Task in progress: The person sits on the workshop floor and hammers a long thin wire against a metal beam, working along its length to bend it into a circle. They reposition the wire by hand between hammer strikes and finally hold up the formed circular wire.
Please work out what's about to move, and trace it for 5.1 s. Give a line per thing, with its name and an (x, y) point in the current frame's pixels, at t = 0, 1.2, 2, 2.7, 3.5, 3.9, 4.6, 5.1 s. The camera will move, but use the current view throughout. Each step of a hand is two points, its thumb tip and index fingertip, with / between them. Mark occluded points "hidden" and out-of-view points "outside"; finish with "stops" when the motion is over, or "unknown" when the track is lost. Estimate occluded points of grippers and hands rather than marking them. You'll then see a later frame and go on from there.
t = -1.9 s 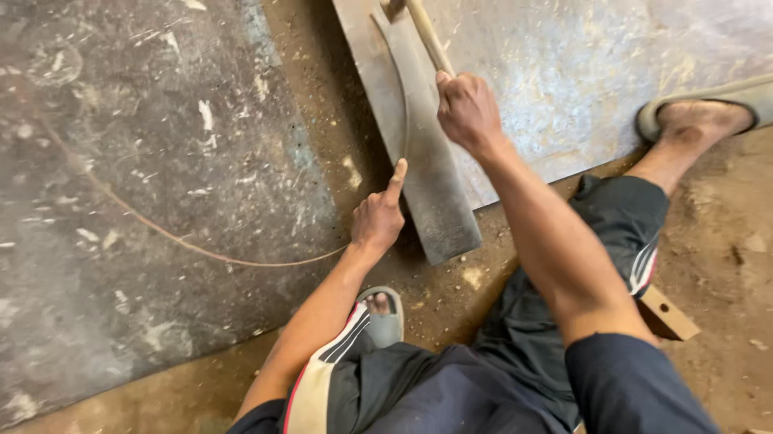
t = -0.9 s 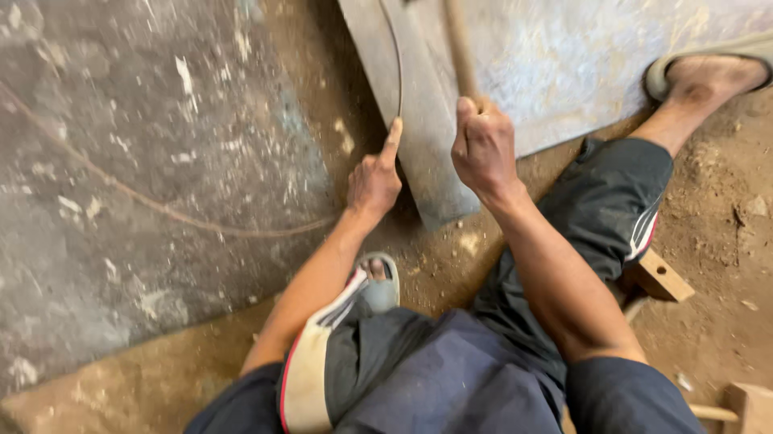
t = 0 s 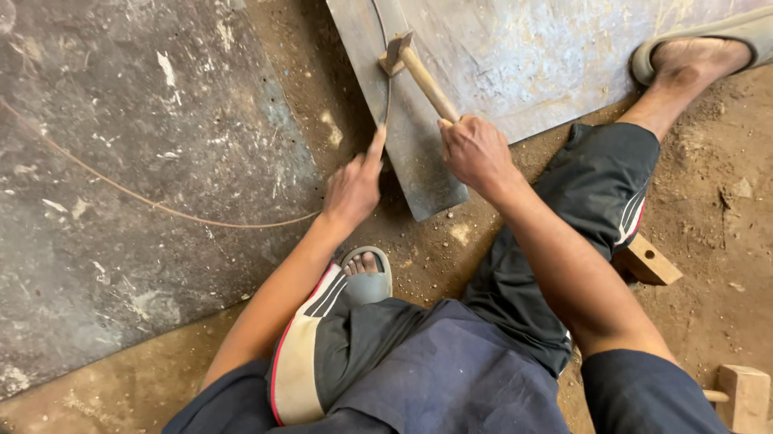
metal hammer with wooden handle: (425, 82) (456, 112) (416, 134) (397, 102) (398, 128) (385, 133) (377, 125) (417, 121)
long thin curved wire: (278, 224) (277, 226) (280, 227) (248, 216) (267, 206) (270, 207) (239, 242) (268, 236)
left hand: (370, 174)/(377, 129) (351, 182)/(367, 152) (361, 173)/(356, 169) (308, 193)/(324, 170) (325, 166)/(328, 161) (328, 172)/(331, 166) (293, 219)/(302, 200) (320, 196)/(327, 182)
right hand: (433, 135)/(452, 152) (441, 158)/(442, 179) (429, 183)/(437, 201) (408, 156)/(413, 183) (402, 177)/(409, 199) (402, 187)/(413, 209) (397, 170)/(407, 196) (408, 163)/(413, 190)

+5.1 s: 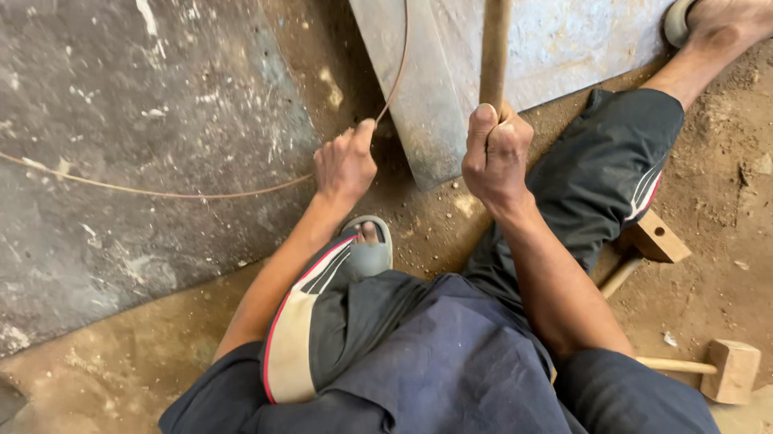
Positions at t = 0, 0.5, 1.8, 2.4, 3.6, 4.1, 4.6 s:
metal hammer with wooden handle: (495, 48) (443, 72) (432, 78) (440, 82) (462, 45) (435, 88) (444, 90)
long thin curved wire: (302, 180) (302, 173) (284, 194) (298, 177) (273, 182) (295, 164) (307, 154)
left hand: (361, 139)/(369, 124) (366, 125)/(368, 116) (339, 160)/(349, 139) (354, 134)/(361, 117) (328, 153)/(336, 137) (354, 131)/(356, 117) (361, 113)/(363, 106)
right hand: (478, 99)/(475, 133) (452, 131)/(462, 160) (448, 123)/(455, 152) (452, 135)/(456, 160) (455, 116)/(453, 149) (456, 131)/(460, 165) (464, 139)/(473, 165)

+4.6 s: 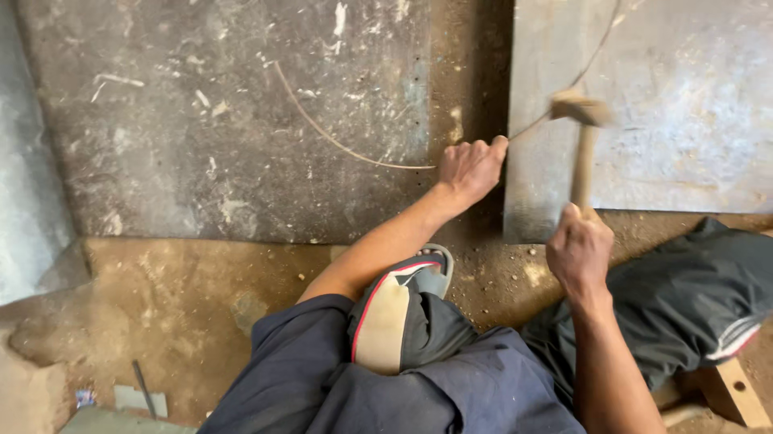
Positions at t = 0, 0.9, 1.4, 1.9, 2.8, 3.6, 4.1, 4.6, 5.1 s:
metal hammer with wooden handle: (583, 159) (626, 215) (619, 217) (628, 203) (635, 206) (647, 204) (648, 206) (653, 203) (660, 190)
long thin curved wire: (429, 168) (439, 137) (446, 119) (472, 106) (403, 186) (409, 206) (395, 203) (382, 205) (403, 162)
left hand: (493, 151)/(496, 146) outside (424, 116)/(427, 116) (450, 101)/(446, 95) (505, 159)/(506, 152) (489, 166)/(497, 153) (501, 174)/(510, 142) (502, 173)/(523, 150) (490, 159)/(515, 122)
right hand: (586, 209)/(581, 235) (580, 235)/(582, 254) (573, 231)/(575, 252) (576, 217)/(579, 230) (599, 216)/(587, 236) (625, 214)/(601, 238) (642, 216)/(610, 228) (644, 213)/(619, 227) (649, 190)/(614, 213)

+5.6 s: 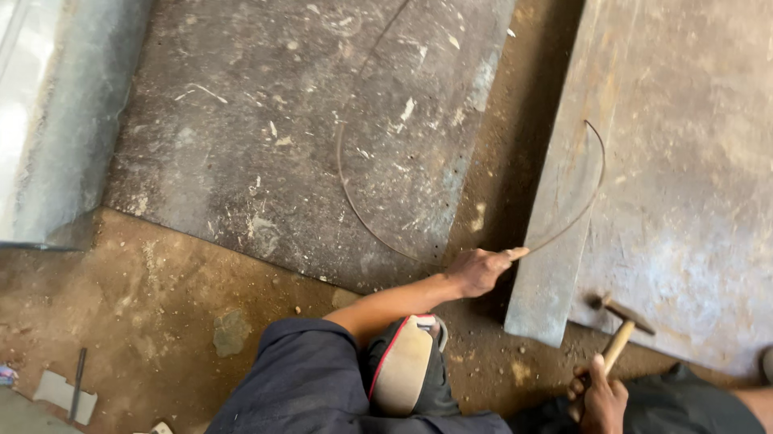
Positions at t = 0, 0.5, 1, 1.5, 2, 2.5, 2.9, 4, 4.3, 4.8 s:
metal hammer with wooden handle: (616, 346) (600, 303) (608, 261) (666, 260) (614, 224) (650, 212) (642, 207) (617, 239) (607, 259) (608, 281)
long thin curved wire: (405, 254) (406, 268) (393, 262) (392, 261) (387, 258) (386, 258) (386, 261) (396, 272) (396, 271) (404, 272)
left hand: (505, 263)/(527, 248) (499, 274)/(528, 257) (474, 279)/(513, 262) (472, 280)/(509, 263) (470, 282)/(509, 267) (472, 282)/(511, 267) (469, 286)/(509, 270) (483, 285)/(524, 268) (482, 285)/(524, 267) (493, 281)/(533, 262)
right hand: (595, 355)/(581, 372) (574, 340)/(568, 364) (590, 307)/(568, 332) (624, 282)/(602, 304) (609, 255)/(596, 279) (624, 242)/(602, 271) (621, 226)/(607, 251) (605, 275)/(594, 303) (596, 299)/(589, 314) (590, 319)/(581, 337)

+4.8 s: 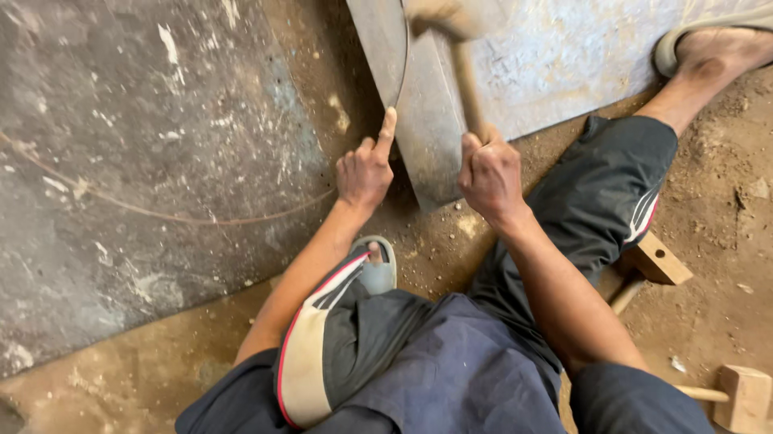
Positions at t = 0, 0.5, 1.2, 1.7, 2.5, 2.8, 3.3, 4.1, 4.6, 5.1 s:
metal hammer with wooden handle: (464, 75) (444, 91) (507, 30) (453, 6) outside outside (461, 3) (460, 32) (439, 86) (454, 84)
long thin curved wire: (284, 213) (274, 212) (264, 225) (257, 227) (278, 206) (266, 219) (275, 224) (279, 217) (283, 212) (288, 205)
left hand: (375, 154)/(392, 107) (366, 164)/(380, 124) (350, 182)/(366, 146) (350, 182)/(367, 144) (361, 159)/(372, 120) (362, 168)/(375, 130) (360, 173)/(376, 134) (365, 164)/(381, 124) (368, 156)/(383, 118) (371, 151)/(384, 110)
right hand: (469, 128)/(475, 149) (453, 143)/(472, 162) (475, 88)/(465, 118) (447, 38)/(454, 80) (459, 54)/(460, 92) (470, 28)/(462, 60) (448, 58)/(451, 93) (463, 93)/(467, 131) (464, 130)/(468, 162) (461, 140)/(469, 163)

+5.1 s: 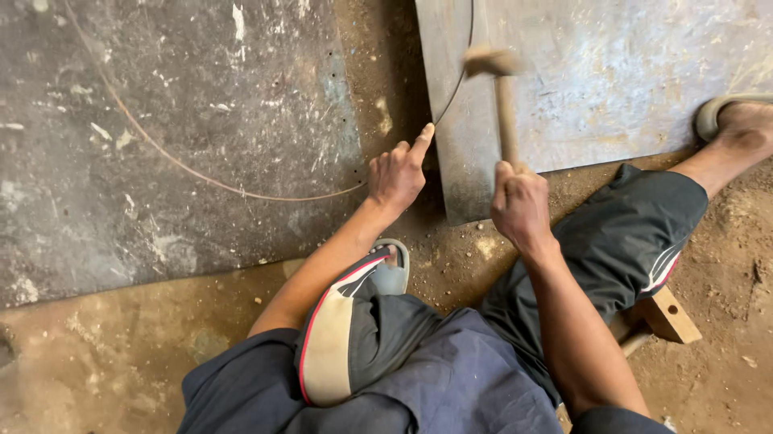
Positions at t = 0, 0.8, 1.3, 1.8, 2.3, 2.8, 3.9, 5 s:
metal hammer with wooden handle: (505, 111) (566, 54) (514, 65) (533, 73) (495, 104) (494, 109) (521, 91) (562, 211)
long thin curved wire: (320, 197) (280, 221) (295, 209) (314, 186) (330, 183) (330, 184) (322, 188) (323, 207)
left hand: (409, 160)/(430, 124) (362, 209)/(387, 180) (380, 190)/(402, 160) (399, 156)/(421, 125) (422, 137)/(419, 126) (423, 137)/(420, 122) (406, 158)/(420, 133) (391, 206)/(415, 180)
right hand: (501, 165)/(504, 189) (533, 111)/(517, 145) (507, 106)/(507, 150) (525, 122)/(515, 160) (501, 152)/(502, 190) (496, 157)/(501, 186) (510, 138)/(509, 167) (541, 145)/(564, 144)

